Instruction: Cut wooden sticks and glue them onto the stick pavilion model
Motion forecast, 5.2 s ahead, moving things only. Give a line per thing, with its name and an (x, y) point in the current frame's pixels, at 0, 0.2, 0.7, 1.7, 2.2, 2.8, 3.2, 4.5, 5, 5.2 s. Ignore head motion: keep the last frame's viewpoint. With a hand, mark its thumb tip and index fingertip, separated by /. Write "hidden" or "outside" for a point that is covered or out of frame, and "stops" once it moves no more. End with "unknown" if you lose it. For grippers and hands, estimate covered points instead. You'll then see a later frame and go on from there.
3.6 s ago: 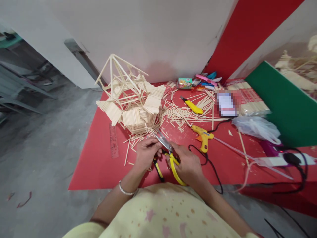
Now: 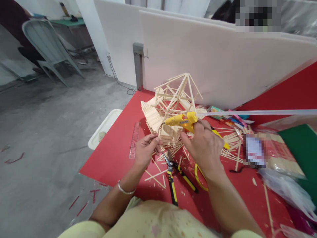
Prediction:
yellow hot glue gun: (185, 121) (185, 121) (186, 121) (191, 128) (191, 128) (188, 122) (187, 124) (187, 127) (210, 141) (225, 166)
right hand: (186, 130)/(194, 123) (186, 130)/(194, 122) (187, 130)/(194, 124) (189, 136)/(197, 129) (190, 136)/(197, 129) (189, 131)/(195, 126) (188, 133)/(194, 128) (187, 135)/(193, 132) (197, 150)/(211, 148) (216, 176)/(223, 178)

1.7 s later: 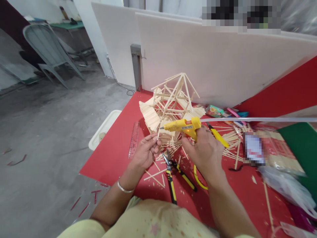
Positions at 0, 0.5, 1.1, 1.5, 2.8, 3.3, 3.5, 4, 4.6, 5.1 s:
yellow hot glue gun: (187, 126) (187, 126) (184, 121) (183, 123) (183, 126) (206, 140) (223, 165) (216, 170) stops
right hand: (186, 135)/(194, 128) (187, 135)/(195, 128) (186, 130)/(192, 125) (185, 131)/(192, 127) (184, 134)/(190, 131) (194, 149)/(209, 147) (215, 174)/(221, 177) (198, 156)/(192, 149) (164, 142)/(161, 134) (163, 139)/(160, 130)

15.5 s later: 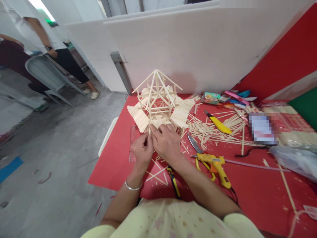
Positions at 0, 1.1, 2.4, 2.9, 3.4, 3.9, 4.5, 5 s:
short wooden stick: (150, 129) (149, 129) (150, 129) (149, 130) (148, 131) (146, 136) (149, 132) hidden
left hand: (150, 135)/(152, 134) (150, 136)/(152, 135) (151, 136)/(152, 133) (147, 140)/(149, 137) (147, 140)/(149, 136) (145, 142)/(148, 139) (150, 139)/(151, 136) (147, 136)/(146, 133)
right hand: (153, 133)/(150, 124) (152, 134)/(150, 124) (154, 136)/(151, 128) (155, 137)/(159, 140) (152, 148)/(157, 148) (153, 171)/(160, 173) (164, 163)/(163, 164) (167, 168)/(164, 156)

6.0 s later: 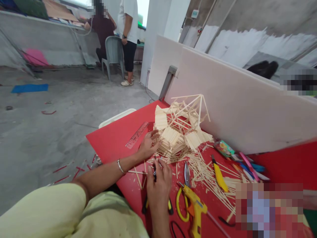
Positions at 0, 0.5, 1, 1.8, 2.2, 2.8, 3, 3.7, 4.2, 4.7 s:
left hand: (160, 142)/(161, 137) (157, 137)/(158, 135) (164, 137)/(162, 138) (163, 138)/(163, 140) (163, 138)/(163, 139) (158, 135)/(154, 143) (159, 137)/(158, 141) (158, 141)/(161, 138) (154, 137)/(157, 135) (160, 141)/(160, 138)
right hand: (151, 169)/(154, 159) (152, 171)/(153, 162) (153, 173)/(155, 164) (153, 173)/(154, 164) (152, 173)/(154, 164) (154, 167)/(154, 162) (155, 171)/(155, 166) (155, 159)/(160, 156) (188, 195)/(194, 194) (192, 213)/(201, 213)

